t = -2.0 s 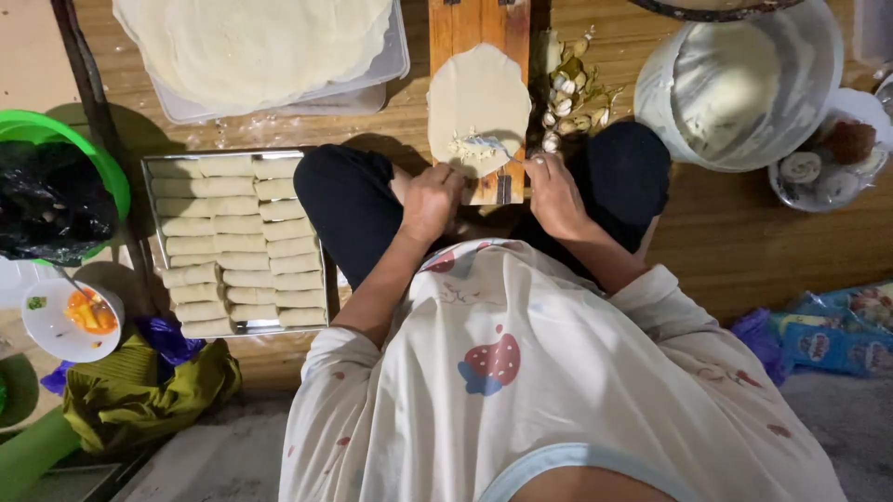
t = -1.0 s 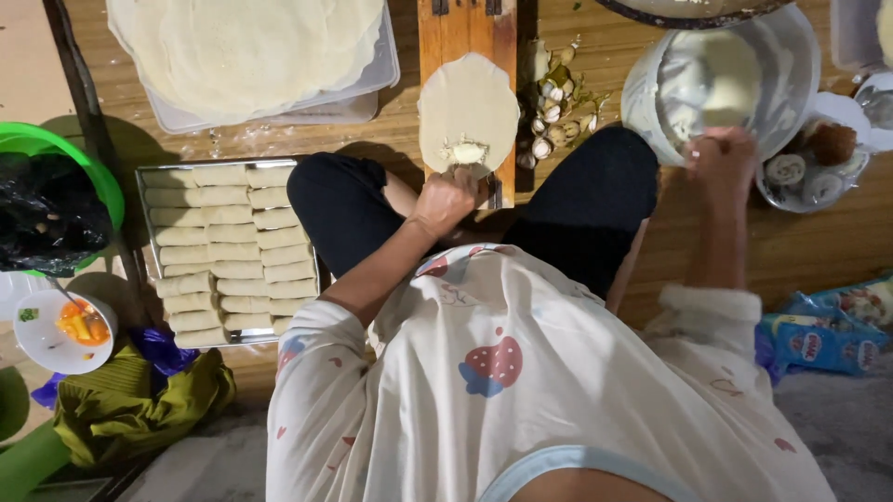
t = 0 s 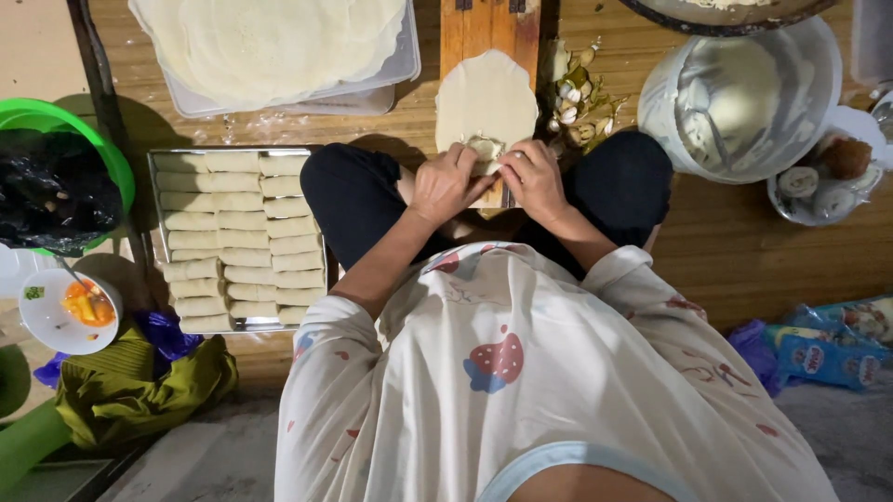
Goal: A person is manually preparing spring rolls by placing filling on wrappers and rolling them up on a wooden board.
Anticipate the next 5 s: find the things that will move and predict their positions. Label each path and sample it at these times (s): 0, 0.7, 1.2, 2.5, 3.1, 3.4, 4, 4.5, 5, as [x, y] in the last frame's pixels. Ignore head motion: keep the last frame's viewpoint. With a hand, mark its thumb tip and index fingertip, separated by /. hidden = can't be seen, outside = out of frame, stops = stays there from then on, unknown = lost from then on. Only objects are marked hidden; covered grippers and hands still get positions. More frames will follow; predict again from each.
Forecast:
filled spring roll wrapper: [486, 112] [487, 106] [486, 99] [471, 94] [468, 80] [472, 82] [485, 96] [480, 101] [457, 102]
left hand: [489, 181]/[470, 158] [460, 139]/[450, 141] [481, 141]/[486, 128] [499, 144]/[494, 144] [483, 107]/[479, 105] [481, 113]/[475, 118] [475, 110]/[472, 113] [472, 109]/[469, 109] [447, 147]/[430, 143]
right hand: [501, 166]/[501, 163] [506, 136]/[513, 136] [507, 137]/[512, 132] [494, 193]/[520, 166] [476, 193]/[512, 162] [478, 194]/[512, 164] [517, 184]/[534, 157] [511, 83]/[516, 87] [443, 146]/[446, 143]

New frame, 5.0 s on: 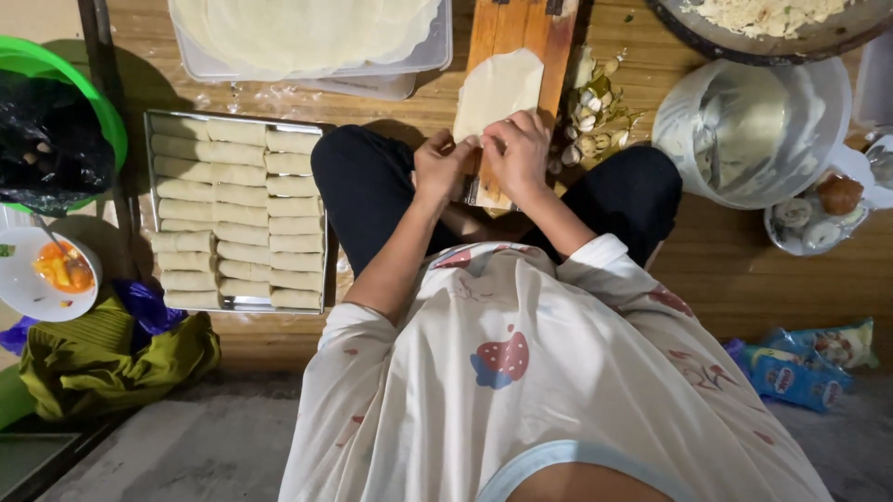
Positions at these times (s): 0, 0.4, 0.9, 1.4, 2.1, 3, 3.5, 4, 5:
filled spring roll wrapper: [500, 98] [501, 95] [507, 105] [504, 100] [522, 104] [526, 104] [530, 101] [531, 101] [541, 92]
left hand: [482, 142]/[462, 135] [470, 133]/[464, 134] [501, 153]/[501, 136] [502, 156]/[498, 137] [503, 155]/[495, 129] [506, 151]/[503, 141] [523, 108]/[519, 123] [506, 135]/[521, 116] [515, 116]/[537, 85]
right hand: [481, 140]/[485, 137] [480, 143]/[484, 144] [504, 98]/[512, 64] [504, 101]/[510, 82] [526, 168]/[537, 150] [540, 152]/[536, 144] [548, 123]/[535, 121] [541, 138]/[537, 119] [548, 121]/[546, 92]

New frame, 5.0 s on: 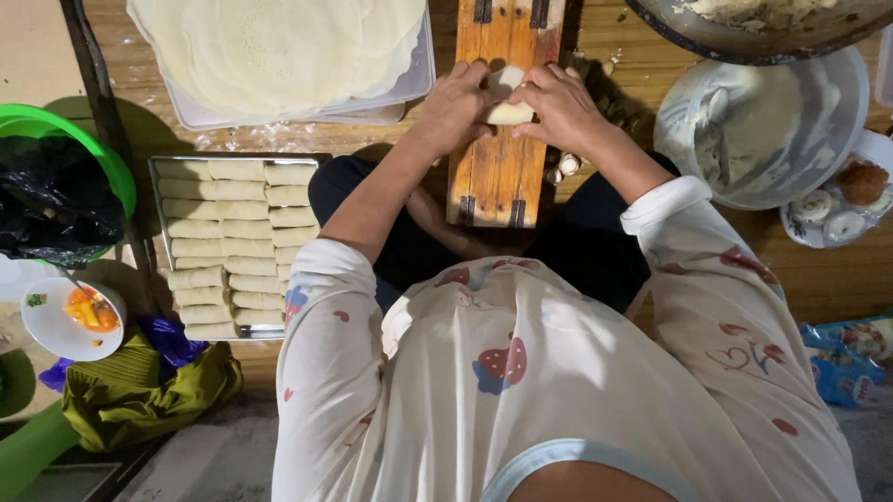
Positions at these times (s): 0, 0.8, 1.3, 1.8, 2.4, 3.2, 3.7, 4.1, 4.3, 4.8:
filled spring roll wrapper: [508, 103] [503, 84] [505, 82] [494, 165] [488, 166] [484, 179] [477, 178] [368, 229] [302, 260] [200, 255]
left hand: [485, 130]/[503, 96] [481, 66]/[489, 55] [489, 96]/[485, 63] [472, 162]/[463, 153] [470, 195]/[473, 140] [456, 181]/[451, 156] [457, 220]/[460, 176] [309, 280]/[305, 252] [239, 310]/[235, 287] [138, 277]/[127, 279]
right hand: [519, 131]/[514, 102] [521, 66]/[514, 68] [512, 96]/[508, 72] [503, 164]/[521, 157] [477, 198]/[479, 159] [485, 210]/[490, 155] [468, 224]/[464, 172] [349, 270]/[335, 244] [280, 302]/[261, 279] [167, 284]/[166, 267]

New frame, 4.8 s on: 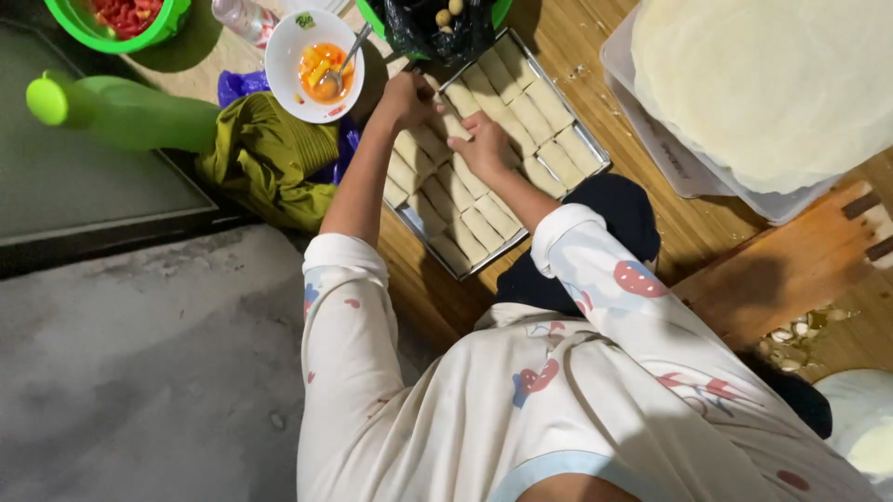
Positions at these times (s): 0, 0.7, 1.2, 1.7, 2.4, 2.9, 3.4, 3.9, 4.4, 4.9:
filled spring roll wrapper: [449, 123] [429, 129] stops
thin round wrapper: hidden hidden hidden [739, 148] [735, 127] [708, 157] [737, 172] [782, 147] outside outside
left hand: [437, 111]/[425, 102] [419, 84]/[414, 83] [759, 93]/[711, 29] [740, 152]/[716, 112] [705, 145]/[715, 109] [685, 171]/[687, 146] [710, 165]/[715, 159] [818, 204]/[815, 186] outside outside
right hand: [452, 142]/[466, 129] [469, 153]/[477, 127] [761, 99]/[752, 96] [710, 71]/[735, 91] [704, 54]/[711, 71] [671, 112]/[698, 105] [754, 122]/[777, 78] [844, 146]/[868, 112] outside outside

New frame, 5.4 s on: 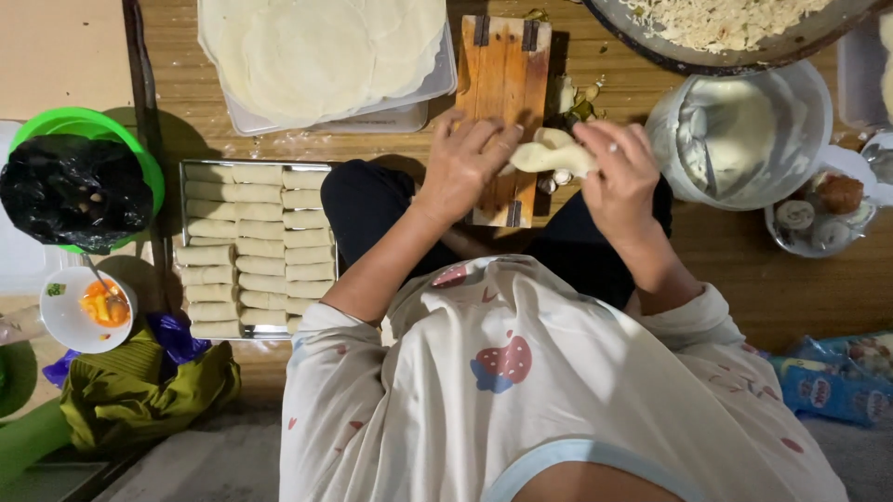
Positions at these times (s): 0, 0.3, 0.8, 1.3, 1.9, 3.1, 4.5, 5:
thin round wrapper: [553, 153] [537, 158] [512, 79] [501, 125] [499, 132] [506, 127] stops
pinch of shredded filling: hidden hidden hidden hidden hidden hidden [529, 107] [496, 161]
left hand: [519, 151]/[518, 131] [510, 139]/[510, 131] [484, 105]/[516, 74] [464, 170]/[478, 142] [484, 170]/[485, 159] [491, 184]/[492, 160] [465, 173]/[466, 159] [494, 172]/[491, 158]
right hand: [587, 163]/[577, 125] [570, 167]/[568, 145] [555, 110]/[549, 95] [530, 168]/[522, 159] [521, 172]/[516, 166] outside [534, 115]/[526, 100] [500, 172]/[496, 157]

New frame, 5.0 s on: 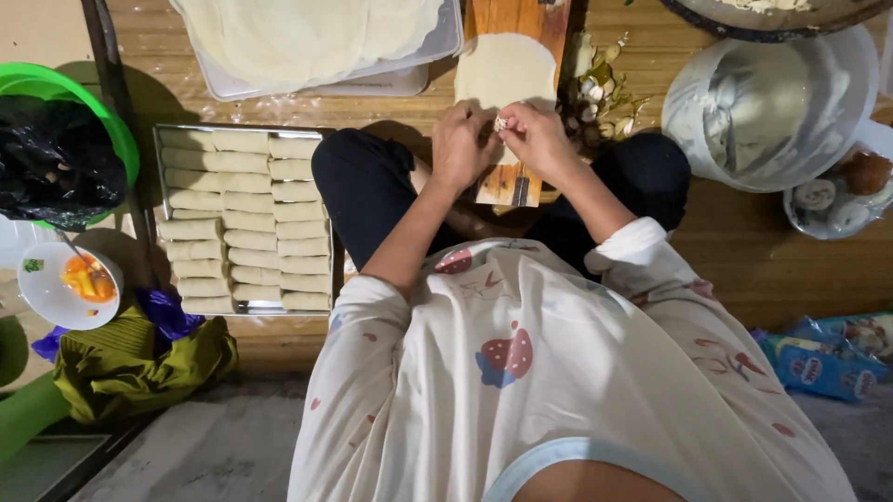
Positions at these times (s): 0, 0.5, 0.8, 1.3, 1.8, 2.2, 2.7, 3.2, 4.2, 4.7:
metal spoon: [727, 117] [727, 117] [727, 117] [727, 117] [727, 117] [734, 85] [770, 70] [820, 50] [719, 114] [693, 97]
pinch of shredded filling: [501, 124] [502, 132] [506, 126] [518, 133] [527, 112] stops
left hand: [498, 136]/[495, 120] [481, 136]/[479, 131] [487, 138]/[494, 117] [493, 147]/[499, 121] [487, 122]/[485, 116] [487, 126]/[483, 118] [486, 127]/[484, 122] [488, 132]/[486, 126] [483, 134]/[479, 137] [480, 141]/[476, 137]
right hand: [505, 136]/[501, 119] [520, 133]/[513, 126] [524, 134]/[519, 129] [518, 149]/[518, 126] [753, 117]/[758, 121] [735, 105]/[741, 106] [774, 81]/[775, 78] [741, 65]/[735, 67] [701, 137]/[694, 131] [694, 130]/[692, 121]

